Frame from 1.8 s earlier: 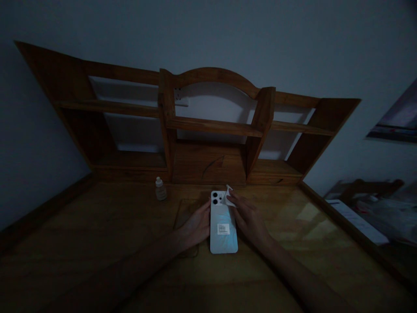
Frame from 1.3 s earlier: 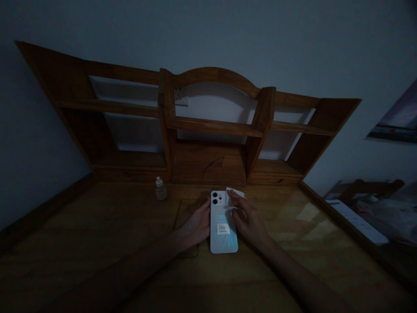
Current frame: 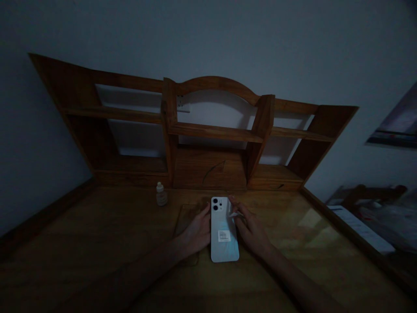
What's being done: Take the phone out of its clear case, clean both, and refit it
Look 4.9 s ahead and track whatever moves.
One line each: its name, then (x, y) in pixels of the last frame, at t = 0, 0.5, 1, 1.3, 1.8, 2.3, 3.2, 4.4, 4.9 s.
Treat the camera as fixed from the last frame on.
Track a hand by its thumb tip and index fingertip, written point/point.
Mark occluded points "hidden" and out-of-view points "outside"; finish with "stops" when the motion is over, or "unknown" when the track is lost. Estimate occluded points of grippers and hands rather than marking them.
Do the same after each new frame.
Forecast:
white cleaning wipe: (233, 210) (231, 210) (231, 212) (233, 214) (234, 213) (231, 213) (228, 218) (226, 220) (225, 220)
right hand: (236, 218)/(229, 202) (235, 219)/(230, 199) (234, 221)/(227, 203) (234, 223)/(229, 222) (236, 221)/(233, 221) (238, 214)/(233, 213) (230, 222)/(225, 220) (225, 234)/(215, 220) (224, 233)/(213, 219)

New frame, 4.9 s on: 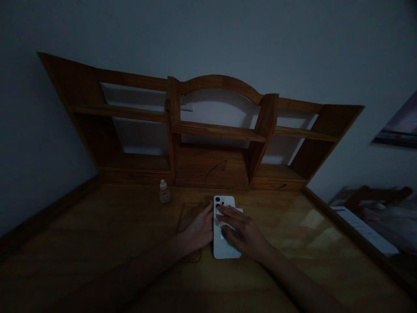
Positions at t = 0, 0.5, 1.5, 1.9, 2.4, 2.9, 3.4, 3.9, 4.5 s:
white cleaning wipe: (228, 218) (226, 219) (227, 220) (225, 219) (225, 219) (224, 219) (222, 219) stops
left hand: (216, 203)/(229, 207) (217, 203)/(228, 209) (215, 203)/(226, 210) (218, 204)/(226, 210) (220, 211)/(226, 213) stops

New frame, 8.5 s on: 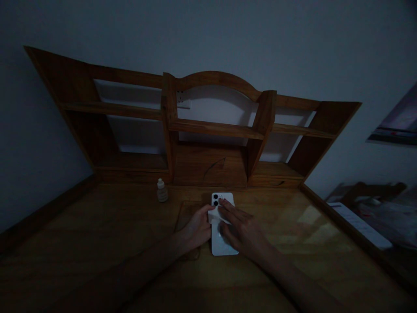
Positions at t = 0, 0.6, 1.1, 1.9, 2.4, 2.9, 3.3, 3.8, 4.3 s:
white cleaning wipe: (217, 215) (217, 217) (216, 217) (214, 219) (214, 223) (214, 236) (216, 243) (217, 248) (217, 254)
right hand: (226, 226)/(218, 210) (225, 232)/(216, 211) (225, 232)/(216, 209) (227, 234)/(212, 217) (227, 238)/(211, 222) (231, 246)/(210, 239) (233, 249)/(212, 248) (231, 255)/(212, 254) (228, 258)/(213, 262)

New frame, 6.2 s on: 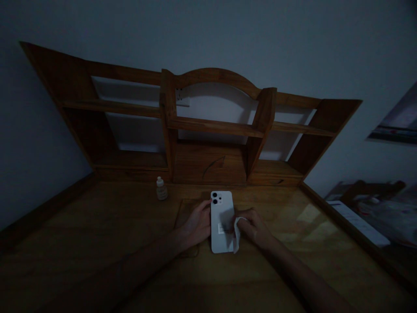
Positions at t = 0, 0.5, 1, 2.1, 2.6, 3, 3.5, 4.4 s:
white cleaning wipe: (237, 233) (232, 217) (227, 202) (226, 213) (226, 221) (220, 229) (217, 246) (228, 197)

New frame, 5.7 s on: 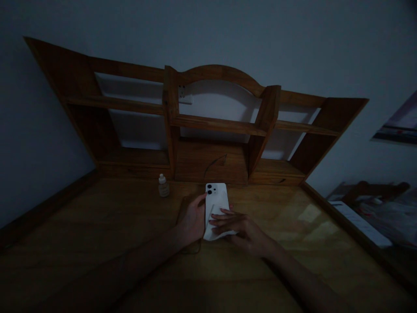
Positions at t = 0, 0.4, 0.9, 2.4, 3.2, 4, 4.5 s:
white cleaning wipe: (216, 225) (221, 236) (240, 242) (238, 215) (234, 202) (213, 223) (216, 223)
left hand: (211, 195)/(228, 200) (212, 195)/(231, 202) (213, 196)/(230, 203) (219, 204)/(230, 205) (209, 196)/(222, 200) (211, 203)/(212, 211) (207, 197)/(220, 203)
right hand: (225, 238)/(212, 235) (234, 237)/(218, 240) (240, 229)/(235, 241) (225, 223)/(235, 209) (235, 212)/(228, 199) (217, 244)/(202, 225) (217, 249)/(205, 225)

